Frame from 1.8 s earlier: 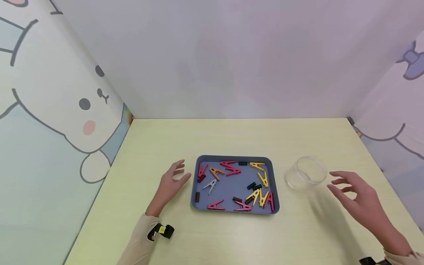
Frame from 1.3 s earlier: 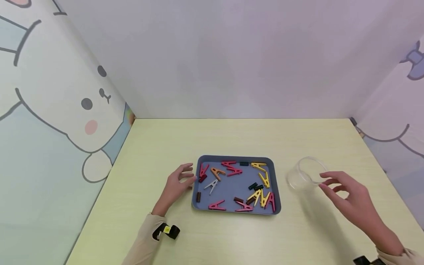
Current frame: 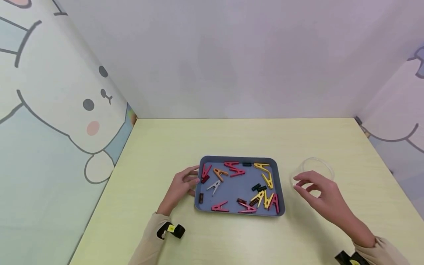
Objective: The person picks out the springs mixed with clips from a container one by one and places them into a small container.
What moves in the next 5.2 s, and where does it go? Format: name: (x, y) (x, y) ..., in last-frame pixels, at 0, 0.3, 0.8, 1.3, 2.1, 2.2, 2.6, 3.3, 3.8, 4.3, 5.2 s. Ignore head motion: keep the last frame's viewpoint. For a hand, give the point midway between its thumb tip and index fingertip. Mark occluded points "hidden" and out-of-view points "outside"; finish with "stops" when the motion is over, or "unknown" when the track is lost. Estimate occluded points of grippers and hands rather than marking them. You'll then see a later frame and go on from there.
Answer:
right hand: (297, 187) (293, 188) (285, 189) (279, 189) (269, 191) (268, 192) (264, 193) (263, 194) (263, 193) (261, 193) (264, 186)

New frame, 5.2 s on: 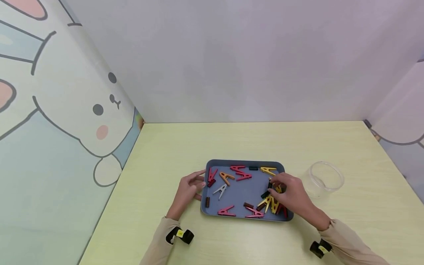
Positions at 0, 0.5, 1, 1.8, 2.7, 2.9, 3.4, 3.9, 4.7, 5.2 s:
dark green spring: (270, 185) (272, 184) (275, 184) (279, 183) (292, 181) (296, 180) (305, 178) (316, 177) (332, 178) (334, 178)
right hand: (271, 190) (274, 190) (277, 190) (284, 189) (299, 186) (303, 185) (313, 183) (325, 181) (339, 181) (341, 180)

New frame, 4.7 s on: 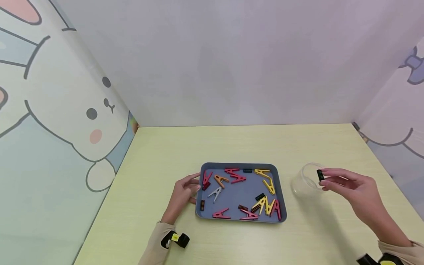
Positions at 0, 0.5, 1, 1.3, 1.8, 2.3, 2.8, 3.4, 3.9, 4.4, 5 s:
dark green spring: (321, 175) (323, 175) (322, 175) (321, 175) (292, 181) stops
right hand: (329, 180) (331, 179) (329, 180) (329, 178) (330, 178) (328, 177) (326, 177) (321, 177) (315, 178) (309, 180) (302, 183)

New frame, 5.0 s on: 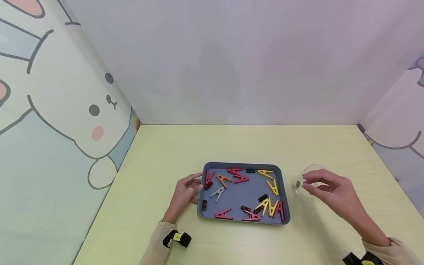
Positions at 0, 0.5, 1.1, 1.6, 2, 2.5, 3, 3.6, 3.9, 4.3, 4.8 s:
right hand: (307, 185) (302, 187) (294, 189) (284, 193) (281, 194) (276, 195) (271, 196) (266, 198) (264, 200) (262, 201) (260, 202)

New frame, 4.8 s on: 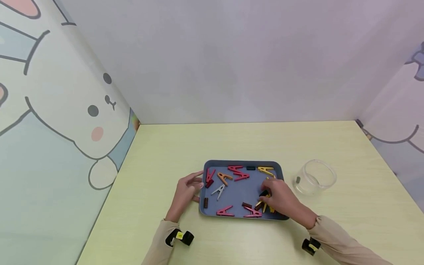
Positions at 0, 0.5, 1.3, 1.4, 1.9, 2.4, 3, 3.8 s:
dark green spring: (264, 194) (264, 192) (263, 190) (263, 189) (262, 188) (263, 186) (265, 184) (267, 182)
right hand: (261, 199) (260, 198) (261, 195) (261, 194) (261, 192) (262, 191) (266, 190) (269, 187)

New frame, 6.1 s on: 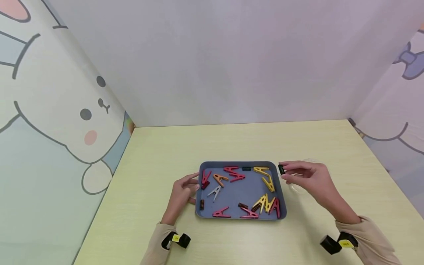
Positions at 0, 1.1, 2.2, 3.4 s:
dark green spring: (282, 169) (298, 166) (314, 166) (323, 168)
right hand: (286, 175) (304, 172) (321, 173) (330, 174)

